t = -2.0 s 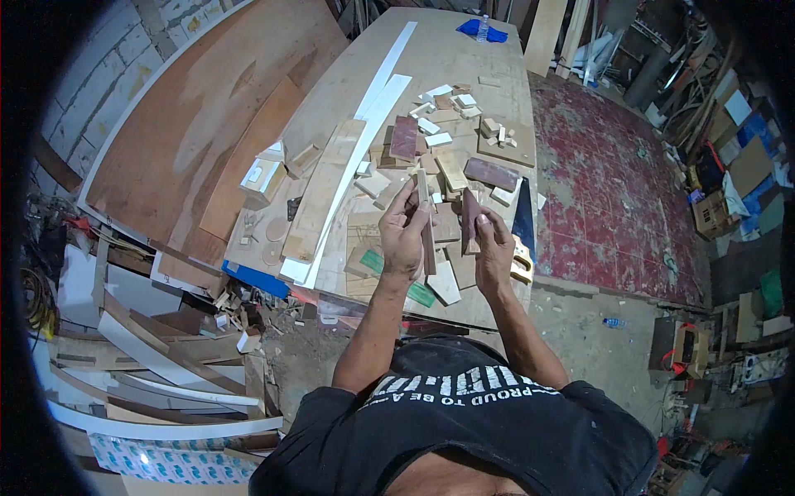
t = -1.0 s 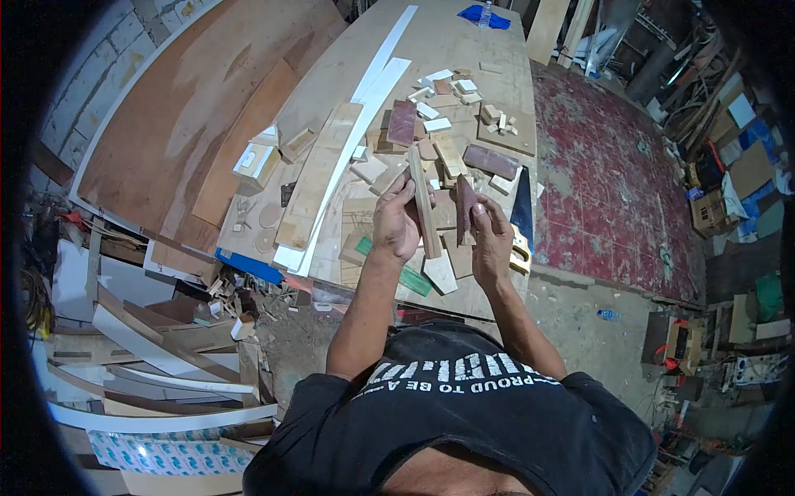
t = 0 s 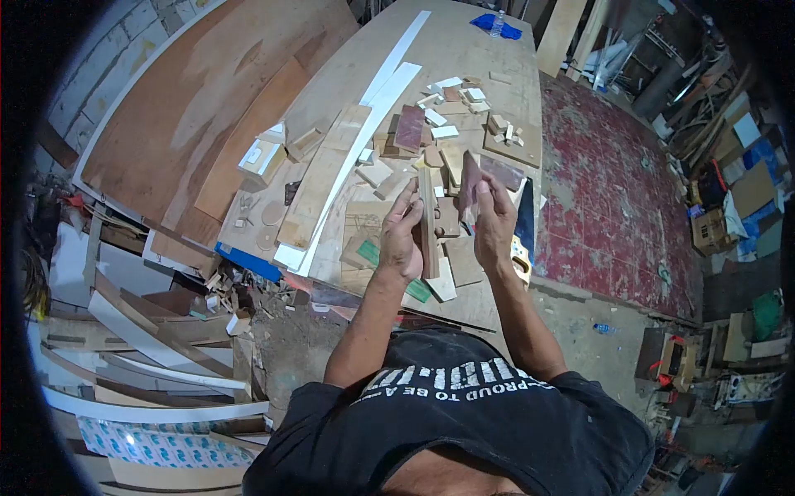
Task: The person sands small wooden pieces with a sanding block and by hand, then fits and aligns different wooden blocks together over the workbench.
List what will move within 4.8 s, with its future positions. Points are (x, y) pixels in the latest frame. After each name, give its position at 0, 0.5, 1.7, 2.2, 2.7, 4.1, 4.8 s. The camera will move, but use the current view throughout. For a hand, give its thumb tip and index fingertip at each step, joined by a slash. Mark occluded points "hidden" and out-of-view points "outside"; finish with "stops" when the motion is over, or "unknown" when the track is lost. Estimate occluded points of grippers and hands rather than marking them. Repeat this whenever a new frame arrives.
long narrow plywood piece: (427, 223) (430, 216) (418, 216) (429, 206) (435, 197) (440, 220) (418, 205)
white-backed sanding block: (470, 184) (464, 208) (459, 226) (446, 233) (450, 211) (453, 185) (449, 199)
left hand: (422, 202)/(421, 180) (423, 194)/(428, 177) (408, 192)/(415, 178) (427, 196)/(430, 175) (436, 199)/(441, 178) (428, 196)/(442, 187) (408, 195)/(424, 192)
right hand: (481, 186)/(476, 173) (473, 210)/(474, 194) (470, 226)/(464, 217) (452, 240)/(455, 221) (463, 210)/(454, 197) (450, 194)/(459, 178) (458, 194)/(455, 185)

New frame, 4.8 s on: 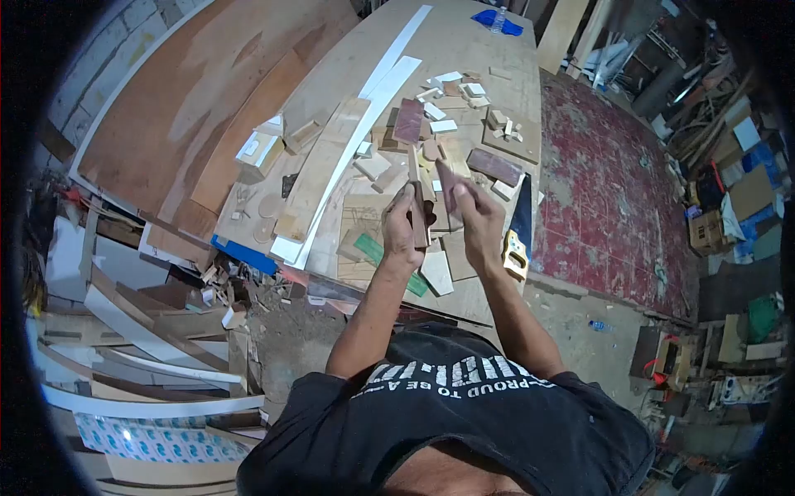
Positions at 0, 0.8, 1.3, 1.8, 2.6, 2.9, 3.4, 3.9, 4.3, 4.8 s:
long narrow plywood piece: (417, 198) (418, 181) (427, 201) (423, 208) (422, 216) (390, 196) (397, 193) (415, 210) (397, 197) (405, 182)
white-backed sanding block: (448, 192) (432, 228) (429, 149) (446, 96) (441, 118) (399, 225) (406, 223) (416, 149) (429, 197) (413, 218)
left hand: (407, 188)/(423, 185) (407, 175)/(422, 168) (418, 189)/(427, 175) (419, 199)/(421, 176) (417, 207)/(427, 185) (386, 195)/(399, 181) (385, 187)/(395, 170) (404, 191)/(413, 173) (384, 188)/(403, 182) (387, 178)/(409, 179)
right hand: (458, 187)/(455, 179) (426, 229)/(434, 210) (424, 157)/(434, 140) (440, 111)/(445, 105) (438, 120)/(446, 110) (396, 245)/(400, 225) (402, 239)/(408, 220) (407, 156)/(421, 143) (434, 202)/(440, 186) (409, 235)/(417, 212)

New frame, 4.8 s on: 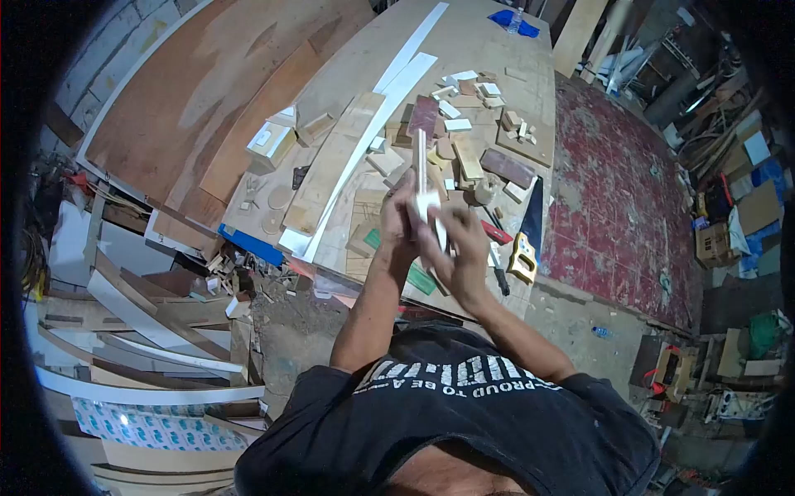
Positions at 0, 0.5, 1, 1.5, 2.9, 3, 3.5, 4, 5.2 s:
long narrow plywood piece: (421, 180) (433, 203) (435, 201) (407, 195) (429, 187) (427, 202) (429, 225) (431, 225) (438, 206)
white-backed sanding block: (430, 217) (434, 134) (431, 109) (443, 231) (441, 214) (432, 190) (456, 129) (427, 165) (464, 180)
left hand: (403, 176)/(426, 178) (418, 185)/(436, 171) (422, 193)/(440, 183) (397, 178)/(414, 170) (418, 198)/(440, 192) (415, 194)/(440, 187) (419, 209)/(427, 182) (409, 182)/(428, 178) (444, 203)/(454, 191)
right hand: (425, 234)/(433, 212) (433, 150)/(442, 134) (429, 113)/(443, 99) (444, 247)/(453, 223) (433, 231)/(447, 209) (428, 210)/(442, 189) (459, 121)/(466, 110) (429, 179)/(437, 159) (475, 179)/(471, 172)

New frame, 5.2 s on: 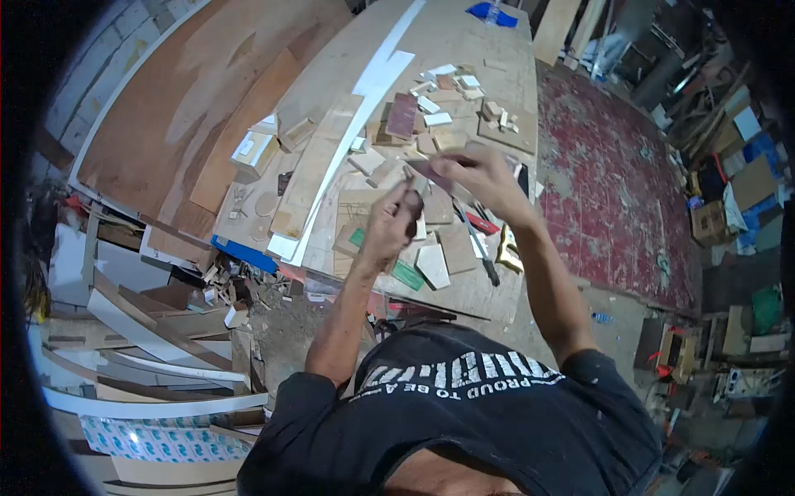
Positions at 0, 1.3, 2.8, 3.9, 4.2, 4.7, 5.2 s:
long narrow plywood piece: (409, 198) (420, 210) (465, 205) (362, 267) (338, 356) (342, 306) (330, 261)
white-backed sanding block: (431, 170) (443, 190) (458, 255) stops
left hand: (414, 195)/(425, 183) (425, 213)/(427, 202) (459, 190)/(462, 188) (372, 277)/(365, 275) (351, 359)/(341, 357) (351, 316)/(342, 315) (338, 275)/(332, 265)
right hand: (440, 168)/(438, 162) (440, 188)/(450, 193) (480, 228)/(468, 234) (501, 241)/(505, 246) (477, 216)/(482, 221) (411, 199)/(421, 185) (516, 185)/(520, 172)

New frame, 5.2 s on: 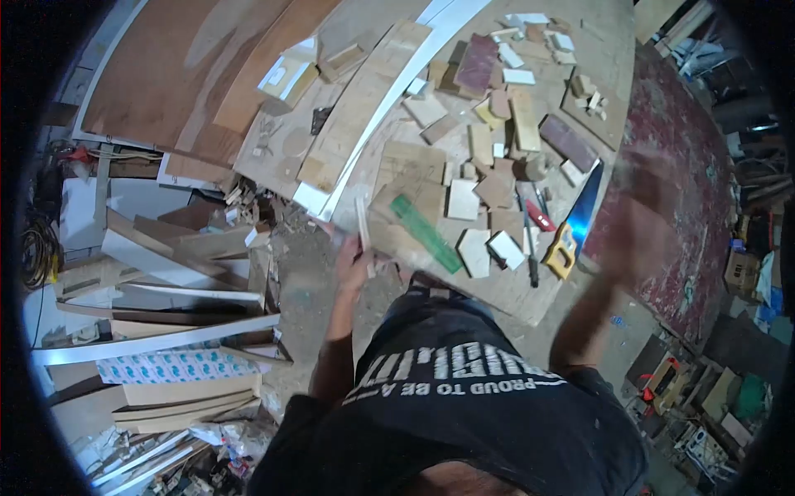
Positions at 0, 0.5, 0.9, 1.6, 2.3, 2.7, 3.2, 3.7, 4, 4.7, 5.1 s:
long narrow plywood piece: (364, 233) (415, 177) (415, 206) (504, 218) (499, 218) (500, 222) (489, 233) (492, 250) (422, 253) (371, 273) (420, 237)
brown angular plywood piece: (494, 190) (494, 190) (495, 185) (549, 196) (539, 203) (530, 207) (520, 208) (525, 205) (518, 218) stops
left hand: (371, 252)/(366, 238) (419, 192)/(416, 182) (418, 206)/(419, 197) (511, 218)/(518, 197) (515, 222)/(515, 192) (516, 227)/(513, 208) (507, 224)/(511, 216) (501, 225)/(515, 219) (431, 217)/(438, 213) (366, 242)/(370, 234) (427, 213)/(432, 204)
right hand: (599, 219)/(608, 205) (532, 187)/(532, 172) (485, 200)/(492, 170) (572, 258)/(559, 204) (571, 266)/(552, 210) (561, 265)/(544, 211) (548, 268)/(537, 210) (548, 236)/(536, 207) (531, 215)/(533, 213) (474, 176)/(467, 163) (490, 184)/(486, 168)

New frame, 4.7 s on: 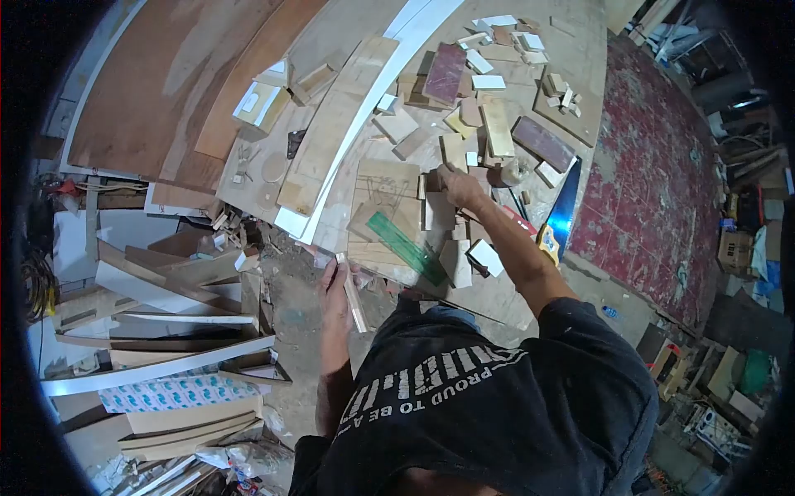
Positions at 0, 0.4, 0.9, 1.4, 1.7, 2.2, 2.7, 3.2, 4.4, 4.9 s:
long narrow plywood piece: (352, 293) (394, 255) (493, 232) (398, 235) (385, 269) (372, 288) (373, 227) (355, 217) (430, 207) (439, 246)
small white-faced wood block: (436, 181) (452, 192) (524, 213) (525, 239) (491, 213) stops
yellowish rectangular wood block: (497, 128) (497, 128) (497, 128) (497, 128) (497, 128) (497, 128) (494, 113) (518, 106) (525, 118) (525, 118)
small thin tan wood piece: hidden hidden hidden hidden hidden hidden hidden hidden (453, 193) (464, 231)
left hand: (344, 263)/(348, 255) (399, 231)/(404, 222) (507, 235)/(509, 217) (408, 236)/(406, 225) (393, 266)/(388, 259) (380, 283)/(376, 279) (382, 229)/(379, 221) (363, 216)/(360, 211) (444, 212)/(445, 204) (454, 245)/(458, 239)
right hand: (449, 187)/(441, 175) (459, 197)/(454, 181) (529, 232)/(535, 210) (521, 242)/(526, 231) (489, 225)/(491, 211) (460, 219)/(457, 205) (486, 131)/(497, 120) (506, 115)/(514, 100) (475, 213)/(464, 192) (484, 252)/(471, 232)

